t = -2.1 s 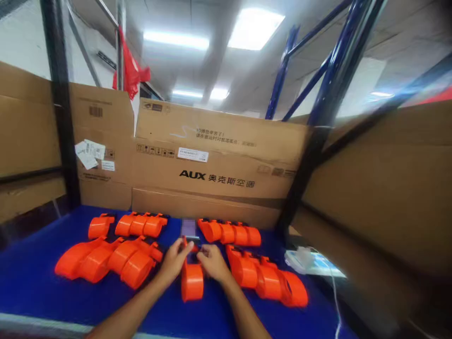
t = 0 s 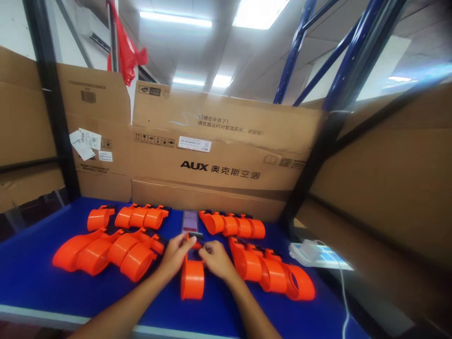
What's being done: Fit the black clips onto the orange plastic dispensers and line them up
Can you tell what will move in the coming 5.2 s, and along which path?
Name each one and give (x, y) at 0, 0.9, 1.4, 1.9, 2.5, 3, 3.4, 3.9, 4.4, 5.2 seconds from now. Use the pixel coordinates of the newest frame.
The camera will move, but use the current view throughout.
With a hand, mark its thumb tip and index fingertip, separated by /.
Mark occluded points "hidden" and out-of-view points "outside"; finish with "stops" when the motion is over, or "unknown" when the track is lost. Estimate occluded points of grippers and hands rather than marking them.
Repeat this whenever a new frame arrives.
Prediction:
orange plastic tape dispenser: (193, 276) (192, 276) (190, 272) (187, 269) (182, 266) (183, 265) (187, 271) (188, 274) (188, 276) (191, 274)
black plastic clip: (196, 236) (196, 234) (194, 229) (191, 227) (188, 226) (189, 228) (192, 232) stops
right hand: (202, 251)/(206, 259) (203, 248)/(206, 256) (203, 246)/(207, 253) (198, 248)/(200, 251) (199, 256)/(195, 255) (199, 244)/(196, 241) (197, 240)/(199, 231) (200, 244)/(197, 232) (200, 243)/(197, 231) (201, 247)/(198, 229)

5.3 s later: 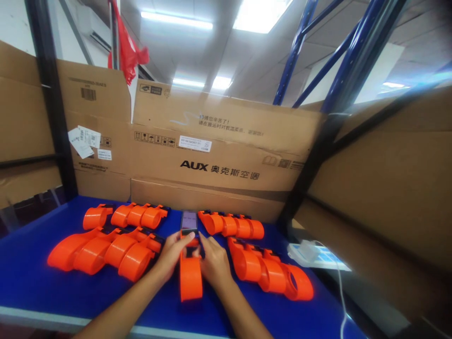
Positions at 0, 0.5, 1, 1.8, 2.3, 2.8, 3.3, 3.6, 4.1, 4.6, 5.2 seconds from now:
orange plastic tape dispenser: (191, 274) (188, 274) (188, 280) (182, 272) (184, 275) (183, 271) (184, 266) (184, 268) (185, 270) (184, 276) (186, 278)
black plastic clip: (189, 233) (188, 233) (191, 237) (186, 231) (189, 234) (195, 233) (196, 242) (197, 244) (197, 244) hidden hidden
small metal blade: hidden hidden hidden hidden hidden hidden (182, 225) (183, 226) (184, 228) (191, 231) (195, 232)
left hand: (194, 233)/(195, 231) (194, 233)/(194, 233) (192, 233)/(194, 235) (186, 227)/(187, 234) (189, 230)/(189, 235) (187, 228)/(187, 233) (183, 226)/(181, 232) (185, 228)/(184, 232) (187, 229)/(186, 233) (192, 232)/(192, 236) (194, 235)/(195, 239)
right hand: (201, 248)/(198, 229) (201, 247)/(197, 229) (199, 245)/(196, 233) (205, 240)/(205, 238) (204, 237)/(204, 231) (202, 239)/(200, 228) (199, 246)/(195, 242) (198, 246)/(196, 241) (197, 248)/(196, 242) (200, 236)/(199, 233) (202, 233)/(201, 234)

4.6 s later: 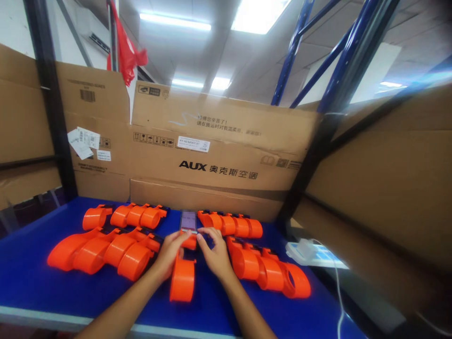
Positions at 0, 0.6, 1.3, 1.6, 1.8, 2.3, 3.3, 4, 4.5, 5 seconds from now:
orange plastic tape dispenser: (183, 275) (185, 277) (178, 266) (180, 268) (184, 261) (187, 243) (174, 218) (171, 221) stops
orange plastic tape dispenser: (150, 218) (150, 218) (150, 218) (150, 218) (150, 218) (150, 218) (150, 218) (155, 218) (156, 218) (161, 194)
small metal blade: (189, 231) (194, 232) (190, 243) (185, 250) hidden hidden (188, 251) stops
left hand: (190, 232)/(191, 236) (193, 234)/(194, 238) (179, 223)/(179, 236) (182, 225)/(181, 236) (178, 222)/(179, 231) (178, 224)/(181, 219) (180, 226)/(175, 214) (153, 223)/(162, 203) (152, 226)/(166, 205) (163, 202)/(174, 180)
right hand: (199, 236)/(197, 232) (200, 233)/(200, 234) (196, 240)/(197, 242) (192, 248)/(190, 248) (197, 241)/(193, 235) (184, 259)/(191, 227) (199, 248)/(205, 221) (212, 242)/(211, 220) (215, 236)/(213, 220) (216, 233)/(216, 218)

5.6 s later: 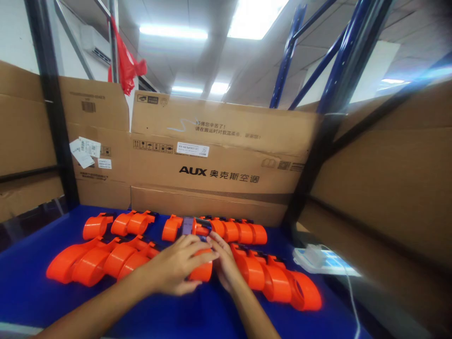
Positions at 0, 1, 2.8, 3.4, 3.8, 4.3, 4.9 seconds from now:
orange plastic tape dispenser: (201, 262) (186, 274) hidden hidden (184, 271) (189, 285) (186, 292)
black plastic clip: (203, 224) (193, 231) hidden hidden (189, 230) (194, 239) (191, 243)
left hand: (199, 283)/(218, 254) (190, 235)/(190, 238) unknown
right hand: (208, 238)/(206, 231) (198, 244)/(198, 250) (203, 249)/(200, 246) (212, 260)/(211, 261) (211, 259)/(211, 263) (201, 248)/(202, 235) (200, 252)/(198, 238)

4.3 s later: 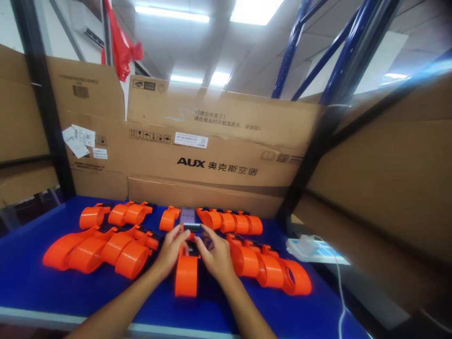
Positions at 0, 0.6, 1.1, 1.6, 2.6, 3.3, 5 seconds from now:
orange plastic tape dispenser: (186, 272) (184, 278) (181, 272) (185, 274) (184, 271) (185, 275) (173, 257)
left hand: (190, 231)/(190, 233) (191, 231)/(191, 237) (188, 226)/(188, 235) (193, 229)/(192, 235) (189, 229)/(189, 231) (192, 232)/(192, 231) (176, 221)/(175, 232)
right hand: (198, 238)/(199, 225) (197, 241)/(195, 228) (198, 242)/(195, 224) (200, 244)/(196, 227) (210, 231)/(209, 232) (212, 237)/(211, 235) (180, 240)/(176, 232)

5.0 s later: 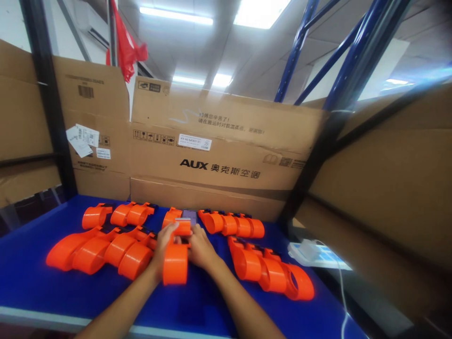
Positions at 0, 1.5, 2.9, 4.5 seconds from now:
orange plastic tape dispenser: (175, 259) (184, 271) hidden (162, 198)
small metal blade: (183, 219) (195, 225) (186, 233) (177, 247)
left hand: (178, 222)/(177, 234) (190, 228)/(191, 225) unknown
right hand: (182, 242)/(178, 234) (202, 225)/(202, 229) (190, 237)/(187, 230) (214, 225)/(209, 217)

